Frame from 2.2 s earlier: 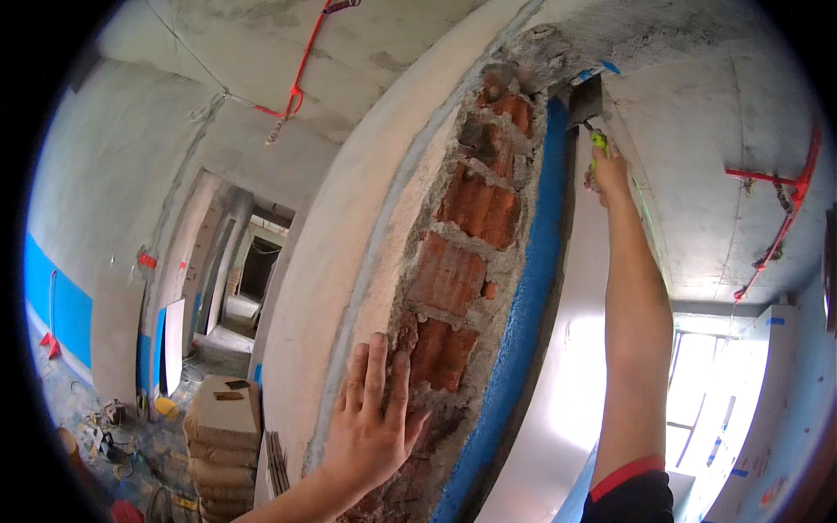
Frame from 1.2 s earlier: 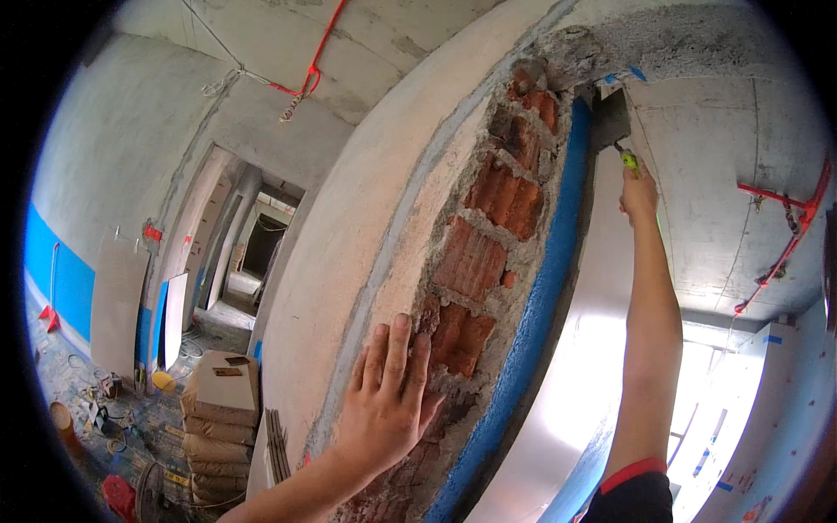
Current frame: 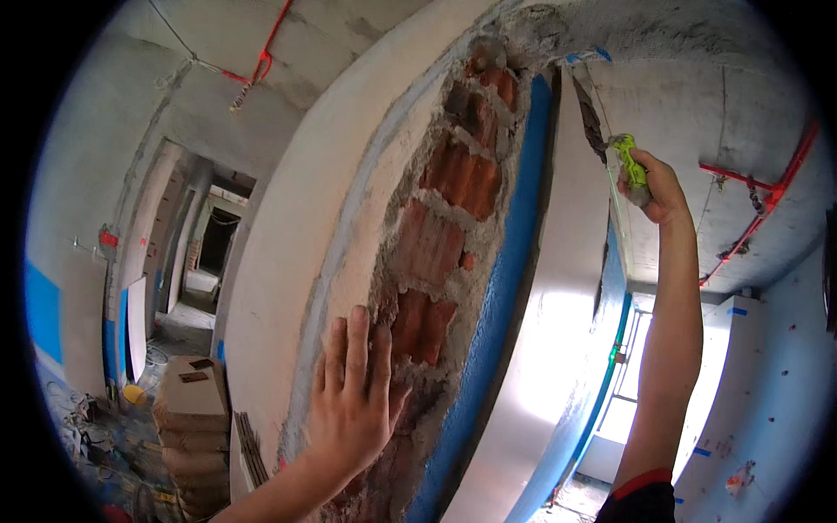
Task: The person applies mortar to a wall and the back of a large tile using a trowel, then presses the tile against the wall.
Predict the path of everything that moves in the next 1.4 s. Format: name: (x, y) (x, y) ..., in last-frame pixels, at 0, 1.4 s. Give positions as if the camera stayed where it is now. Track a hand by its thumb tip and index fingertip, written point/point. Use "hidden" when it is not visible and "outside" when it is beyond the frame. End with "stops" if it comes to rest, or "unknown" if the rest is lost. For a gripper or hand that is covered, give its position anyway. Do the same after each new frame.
green-handled steel trowel: (602, 141) (592, 272)
right hand: (631, 145)/(623, 155) (632, 325)/(636, 288)

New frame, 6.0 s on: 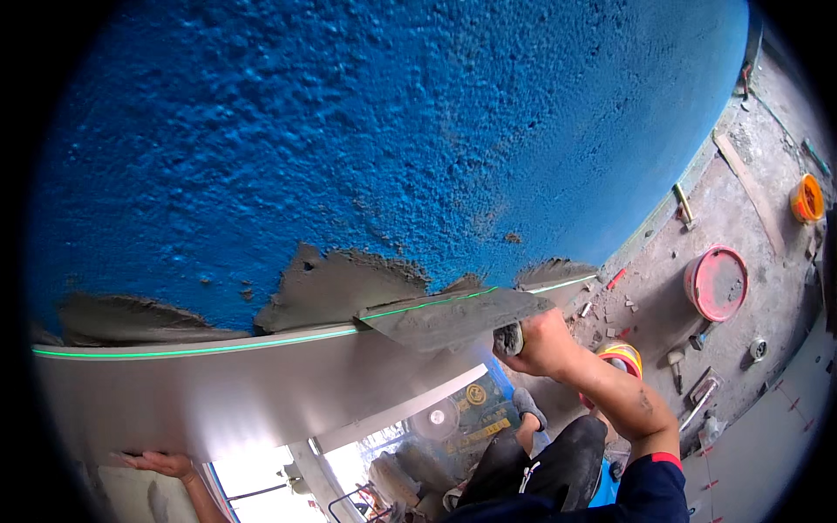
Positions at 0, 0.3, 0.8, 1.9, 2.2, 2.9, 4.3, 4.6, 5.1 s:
green-handled steel trowel: (464, 322) (484, 329) (515, 326) (503, 330) (557, 320) (584, 347) (530, 314) (458, 303) (453, 304)
left hand: (143, 453)/(117, 453) (142, 448)/(116, 450) (138, 441)/(116, 445) (141, 435)/(116, 436) unknown
right hand: (496, 348)/(512, 337) (524, 355)/(537, 345) (520, 329)/(520, 314) (525, 339)/(527, 325) (553, 329)/(554, 314) (585, 366)/(582, 349) (528, 336)/(526, 312) (472, 349)/(468, 315) (479, 372)/(492, 353)

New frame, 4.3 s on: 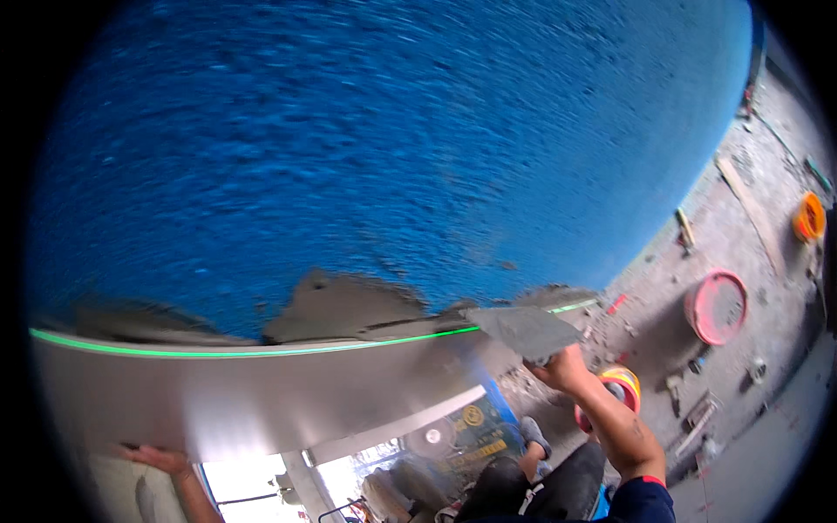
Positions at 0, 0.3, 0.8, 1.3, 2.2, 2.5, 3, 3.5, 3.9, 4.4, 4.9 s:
green-handled steel trowel: (527, 337) (456, 325) (451, 326) (375, 304) (298, 263) (287, 243) (80, 215) hidden hidden hidden hidden
right hand: (524, 359)/(523, 335) (468, 369)/(465, 338) (474, 392)/(487, 374) (409, 390)/(427, 370) (345, 395)/(363, 371) (346, 421)/(364, 405) (204, 415)/(217, 415) (76, 370)/(78, 361) unknown

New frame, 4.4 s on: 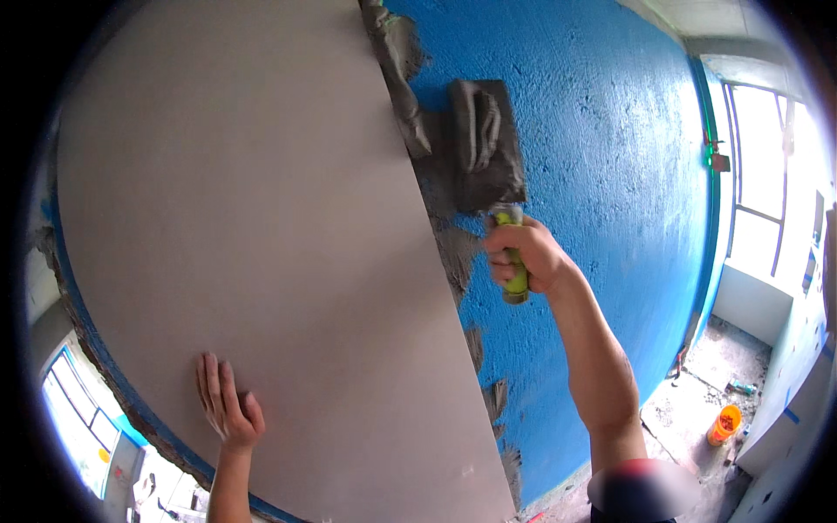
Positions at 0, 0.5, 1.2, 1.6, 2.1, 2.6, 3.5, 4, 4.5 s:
green-handled steel trowel: (490, 167) (448, 151) (494, 84) (422, 43) (420, 48) outside outside outside outside
right hand: (484, 241)/(495, 241) (457, 234)/(470, 231) (495, 125)/(501, 140) (430, 90)/(444, 95) (449, 97)/(460, 103) (428, 10)/(437, 16) outside outside outside

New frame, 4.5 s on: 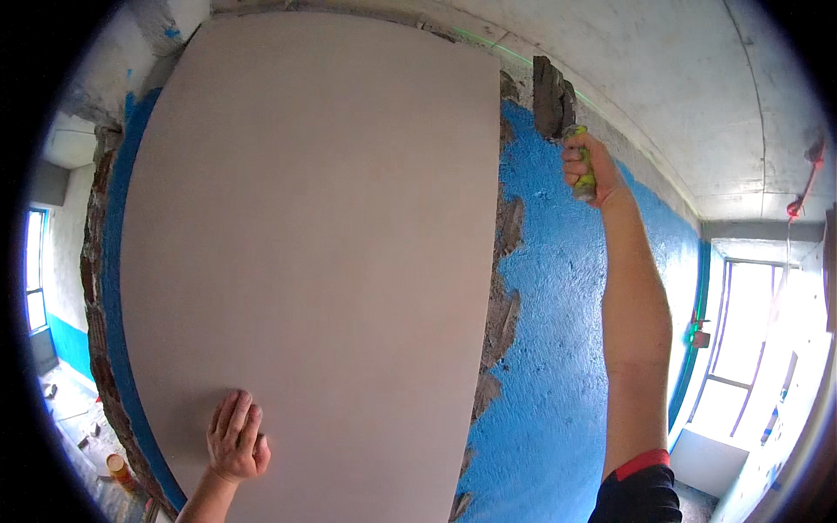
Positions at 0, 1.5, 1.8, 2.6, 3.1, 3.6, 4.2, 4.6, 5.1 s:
green-handled steel trowel: (558, 112) (520, 381) (504, 471) outside outside hidden hidden hidden hidden
right hand: (569, 138)/(574, 145) (541, 421)/(546, 423) (512, 513)/(520, 518) outside outside unknown

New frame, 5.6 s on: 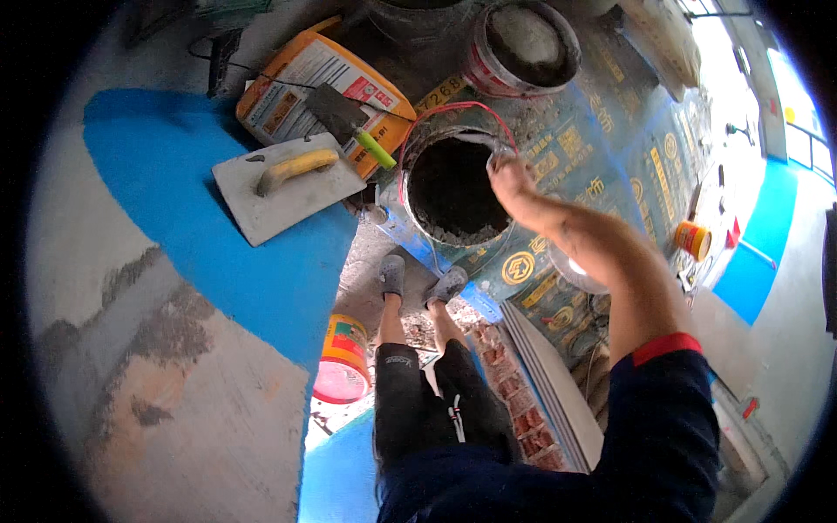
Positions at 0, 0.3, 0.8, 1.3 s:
green-handled steel trowel: (504, 154) (511, 177) (488, 178) (508, 208)
right hand: (505, 180)/(500, 166) (532, 214)/(530, 210) (508, 202)/(510, 196) (523, 228)/(523, 229)

